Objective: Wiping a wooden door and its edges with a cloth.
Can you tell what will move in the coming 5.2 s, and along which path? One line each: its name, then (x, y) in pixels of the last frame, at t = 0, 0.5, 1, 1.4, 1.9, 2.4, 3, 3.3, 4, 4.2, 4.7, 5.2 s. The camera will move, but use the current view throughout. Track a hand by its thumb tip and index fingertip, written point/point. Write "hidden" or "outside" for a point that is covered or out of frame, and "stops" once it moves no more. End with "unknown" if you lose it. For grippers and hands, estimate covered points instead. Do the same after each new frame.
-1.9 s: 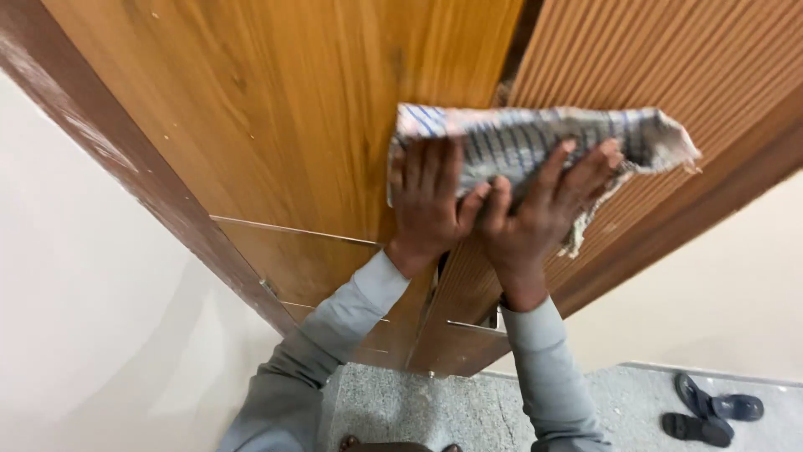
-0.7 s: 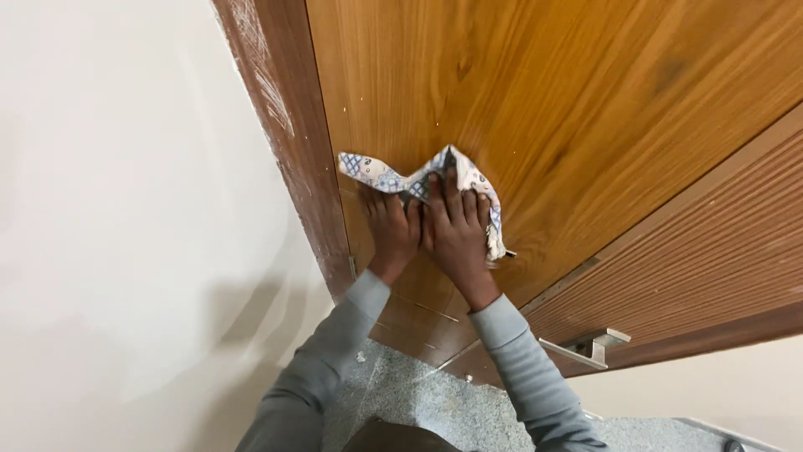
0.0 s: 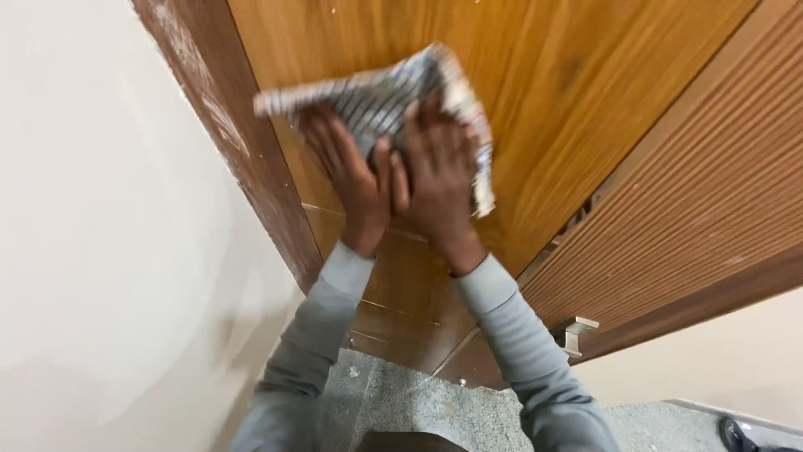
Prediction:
blue and pink patterned cloth: (386, 107) (510, 156) (623, 194) (704, 211) (695, 227) (551, 211) (416, 195) (348, 174) (344, 163) (462, 171) (459, 199) (407, 191)
left hand: (383, 138)/(322, 107) (498, 187)/(446, 141) (581, 237)/(552, 188) (668, 262)/(665, 198) (666, 255)/(687, 212) (513, 237)/(508, 206) (389, 209)/(375, 179) (336, 192)/(314, 163) (344, 190)/(309, 153) (443, 193)/(414, 151) (416, 219)/(402, 183) (394, 207)/(375, 181)
right hand: (395, 154)/(414, 108) (512, 191)/(555, 158) (621, 211)/(681, 181) (699, 246)/(782, 226) (666, 259)/(736, 248) (530, 234)/(585, 214) (406, 210)/(436, 182) (350, 198)/(367, 166) (345, 200)/(362, 163) (444, 200)/(481, 165) (452, 223)/(496, 195) (410, 220)/(424, 188)

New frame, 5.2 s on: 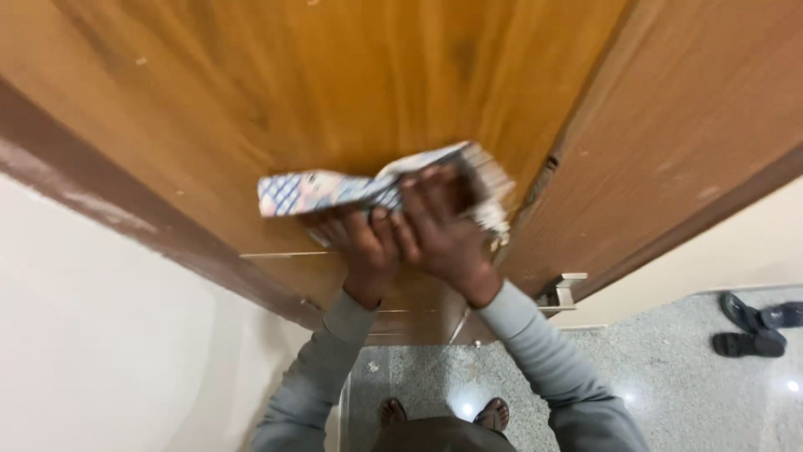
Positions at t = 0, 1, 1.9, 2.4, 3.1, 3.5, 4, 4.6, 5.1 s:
blue and pink patterned cloth: (389, 188) (582, 229) (488, 177) (412, 143) (266, 169) (154, 66) (196, 25) (289, 78) (354, 62)
left hand: (380, 209)/(352, 186) (566, 255)/(565, 236) (448, 231)/(427, 207) (372, 200)/(349, 166) (275, 208)/(237, 178) (212, 152)/(160, 81) (251, 103)/(190, 28) (317, 155)/(271, 95) (360, 157)/(318, 78)
right hand: (400, 217)/(406, 181) (550, 241)/(575, 220) (454, 207)/(475, 183) (400, 171)/(426, 125) (282, 205)/(273, 172) (187, 124)/(162, 52) (235, 66)/(218, 9) (309, 127)/(299, 74) (346, 111)/(363, 63)

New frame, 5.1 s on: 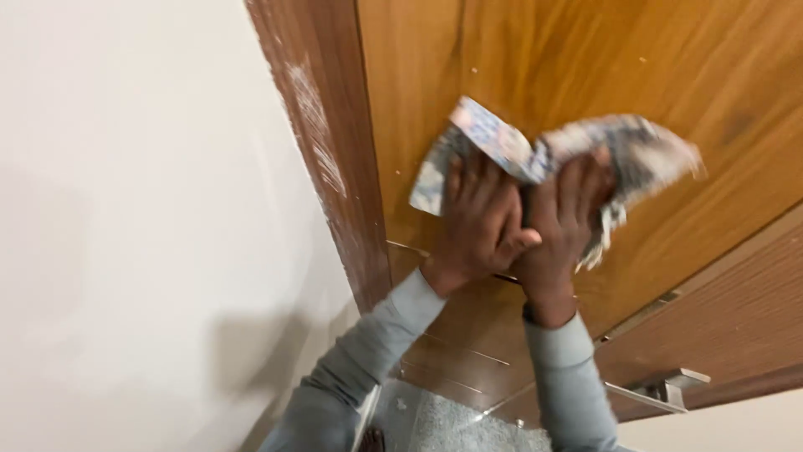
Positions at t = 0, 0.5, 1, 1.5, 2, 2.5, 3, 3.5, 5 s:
blue and pink patterned cloth: (546, 157) (477, 157) (560, 194) (443, 199) (615, 228) (788, 275) outside outside (386, 179)
left hand: (529, 237)/(507, 159) (469, 216)/(448, 162) (547, 258)/(532, 200) (449, 241)/(430, 187) (623, 299)/(603, 230) (770, 373)/(771, 285) outside (798, 366)/outside (393, 214)/(373, 181)
right hand: (517, 191)/(547, 158) (470, 198)/(491, 161) (537, 208)/(580, 180) (447, 230)/(462, 194) (597, 242)/(622, 220) (727, 281)/(765, 263) outside (748, 284)/(800, 263) (388, 213)/(384, 177)

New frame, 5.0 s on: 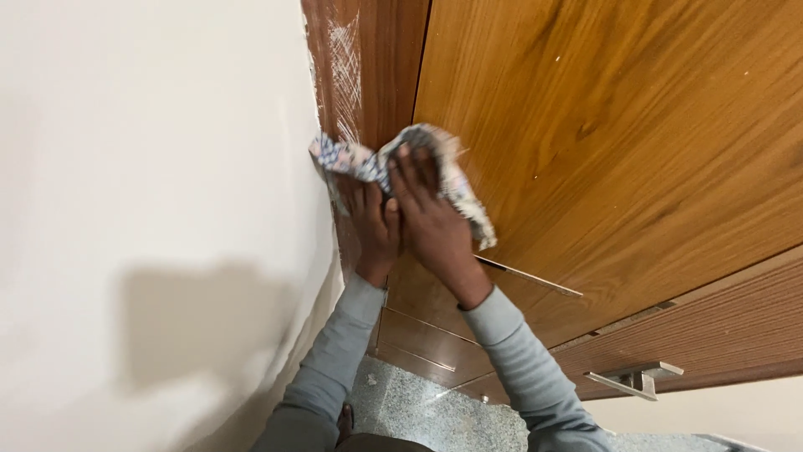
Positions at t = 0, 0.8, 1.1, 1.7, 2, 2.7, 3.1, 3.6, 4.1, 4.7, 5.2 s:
blue and pink patterned cloth: (391, 163) (708, 240) outside (706, 218) (521, 158) (477, 200) (665, 252) (794, 279) outside (742, 273) (705, 265)
left hand: (397, 200)/(375, 165) (702, 302)/(683, 245) outside (691, 291)/(674, 217) (493, 217)/(464, 149) (483, 236)/(456, 187) (676, 296)/(640, 230) (785, 338)/(755, 271) outside (767, 345)/(731, 259) (716, 319)/(671, 261)
right hand: (397, 200)/(393, 161) (674, 265)/(702, 239) (793, 311)/outside (659, 237)/(738, 232) (489, 189)/(531, 160) (486, 245)/(489, 211) (642, 287)/(657, 265) (746, 310)/(796, 283) (759, 338)/(769, 295) (661, 277)/(701, 255) (659, 294)/(667, 254)

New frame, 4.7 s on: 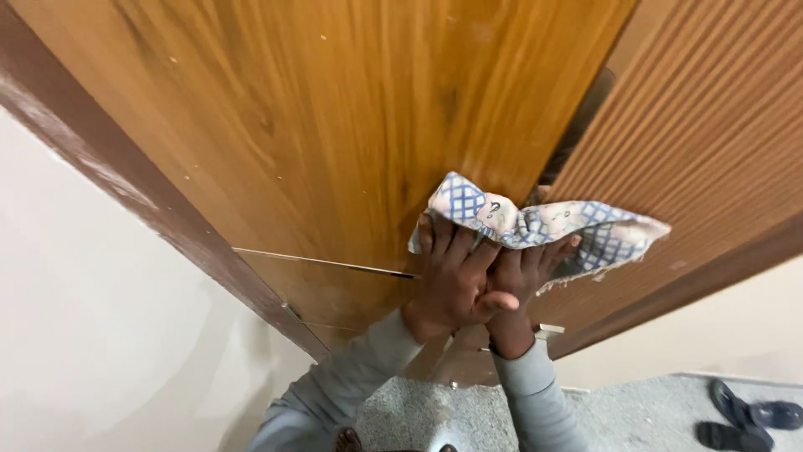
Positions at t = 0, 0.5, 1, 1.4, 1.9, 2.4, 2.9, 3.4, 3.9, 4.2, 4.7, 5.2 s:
blue and pink patterned cloth: (529, 226) (502, 225) (628, 266) (523, 217) (325, 177) (188, 188) (265, 185) (181, 185) (362, 222) (371, 262) (543, 248) (526, 279)
left hand: (525, 302)/(503, 218) (497, 281)/(472, 228) (629, 348)/(632, 284) (482, 303)/(476, 238) (304, 253)/(293, 193) (194, 255)/(184, 207) (245, 268)/(250, 196) (172, 246)/(163, 182) (353, 281)/(342, 236) (375, 307)/(364, 263) (542, 317)/(529, 261) (522, 344)/(520, 288)
right hand: (481, 242)/(514, 211) (473, 262)/(482, 218) (625, 333)/(620, 278) (468, 275)/(489, 235) (313, 219)/(328, 182) (204, 217)/(197, 179) (252, 211)/(285, 164) (207, 216)/(201, 172) (349, 246)/(373, 215) (364, 279)/(375, 258) (487, 272)/(506, 255) (518, 276)/(529, 262)

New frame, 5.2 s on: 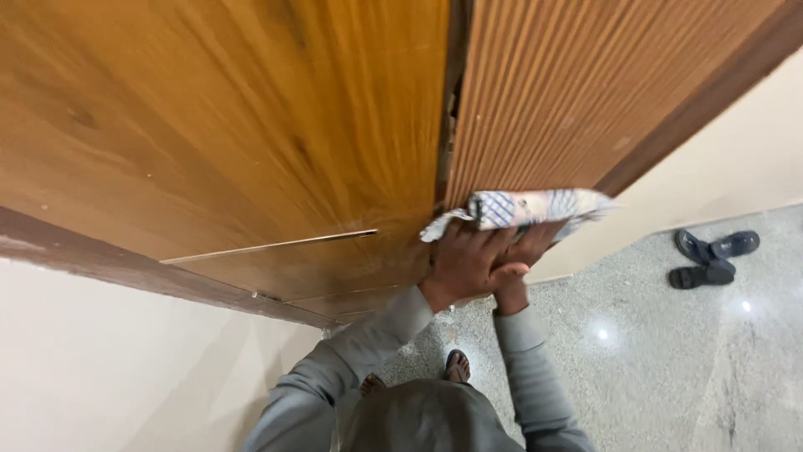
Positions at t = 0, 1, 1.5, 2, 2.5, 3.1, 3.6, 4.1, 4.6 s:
blue and pink patterned cloth: (521, 208) (453, 124) (597, 69) outside (294, 0) (54, 45) (296, 132) (487, 185) (531, 216)
left hand: (527, 271)/(516, 218) (446, 204)/(411, 139) (601, 171)/(581, 88) (631, 144)/(633, 18) (299, 113)/(253, 37) (111, 141)/(72, 72) (295, 222)/(281, 176) (453, 279)/(435, 212) (532, 290)/(506, 229)
right hand: (512, 206)/(520, 190) (426, 157)/(443, 116) (573, 149)/(591, 101) (529, 43)/(589, 18) (280, 66)/(305, 1) (117, 119)/(81, 73) (274, 171)/(281, 128) (457, 205)/(502, 170) (514, 225)/(557, 197)

